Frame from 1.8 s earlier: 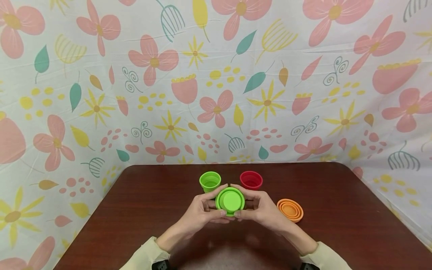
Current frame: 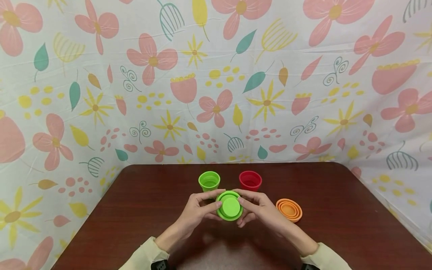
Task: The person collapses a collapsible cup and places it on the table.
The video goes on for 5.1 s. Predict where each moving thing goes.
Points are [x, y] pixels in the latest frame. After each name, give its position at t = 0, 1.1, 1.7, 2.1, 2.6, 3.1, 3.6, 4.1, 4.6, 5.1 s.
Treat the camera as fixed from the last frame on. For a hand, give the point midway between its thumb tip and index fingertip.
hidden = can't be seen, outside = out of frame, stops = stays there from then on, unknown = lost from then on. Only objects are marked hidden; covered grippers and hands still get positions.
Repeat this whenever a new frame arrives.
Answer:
right hand: [241, 196] [239, 205] [239, 206] [240, 204] stops

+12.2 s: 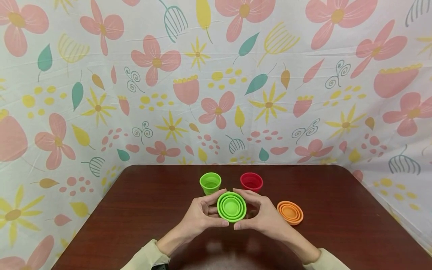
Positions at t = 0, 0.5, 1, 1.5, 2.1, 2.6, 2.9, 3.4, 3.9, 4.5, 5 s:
green collapsible cup: [232, 207] [231, 208] [233, 209] [234, 211] [233, 213] stops
left hand: [235, 206] [235, 207] [231, 207] [229, 209] [230, 211] [228, 212] [229, 212] [229, 212] stops
right hand: [239, 206] [238, 208] [240, 208] [241, 210] [240, 211] [241, 211] [241, 213] [241, 214] [242, 216] [245, 215] [248, 216]

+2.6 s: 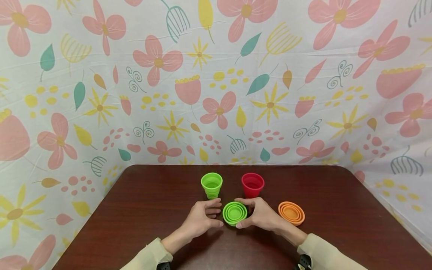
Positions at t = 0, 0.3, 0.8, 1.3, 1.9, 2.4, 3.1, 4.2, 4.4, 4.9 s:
left hand: [229, 212] [230, 212] [230, 213] [232, 214] [232, 214] [233, 214] [240, 223] [240, 212] [241, 208] [248, 198]
right hand: [242, 212] [242, 213] [243, 214] [243, 216] [246, 216] [249, 216] [249, 224] [255, 217] [258, 214] [264, 201]

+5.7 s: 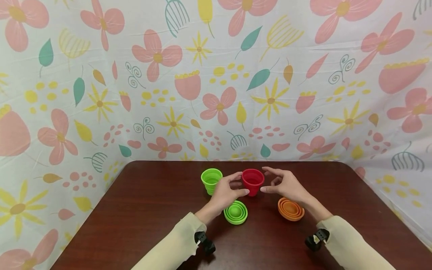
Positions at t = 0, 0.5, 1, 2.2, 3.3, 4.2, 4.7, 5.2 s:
red collapsible cup: [253, 181] [253, 181] [256, 185] [256, 186] [255, 190] [249, 197] [244, 199] [238, 201]
left hand: [253, 181] [254, 178] [255, 181] [258, 182] [255, 185] [249, 192] [244, 194] [238, 195]
right hand: [269, 179] [266, 179] [268, 182] [267, 183] [266, 186] [260, 194] [256, 196] [251, 197]

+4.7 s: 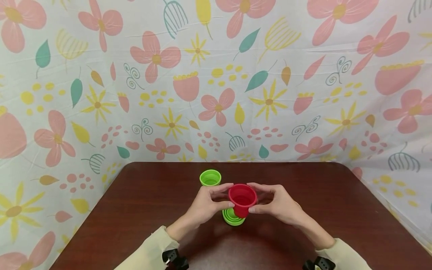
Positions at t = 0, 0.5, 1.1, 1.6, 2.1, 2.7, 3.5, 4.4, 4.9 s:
red collapsible cup: [242, 200] [237, 202] [234, 204] [233, 205] [234, 207] [234, 211] stops
left hand: [242, 194] [237, 196] [232, 197] [232, 196] [233, 197] [234, 199] [232, 200] [234, 198] [235, 199]
right hand: [255, 197] [249, 197] [246, 199] stops

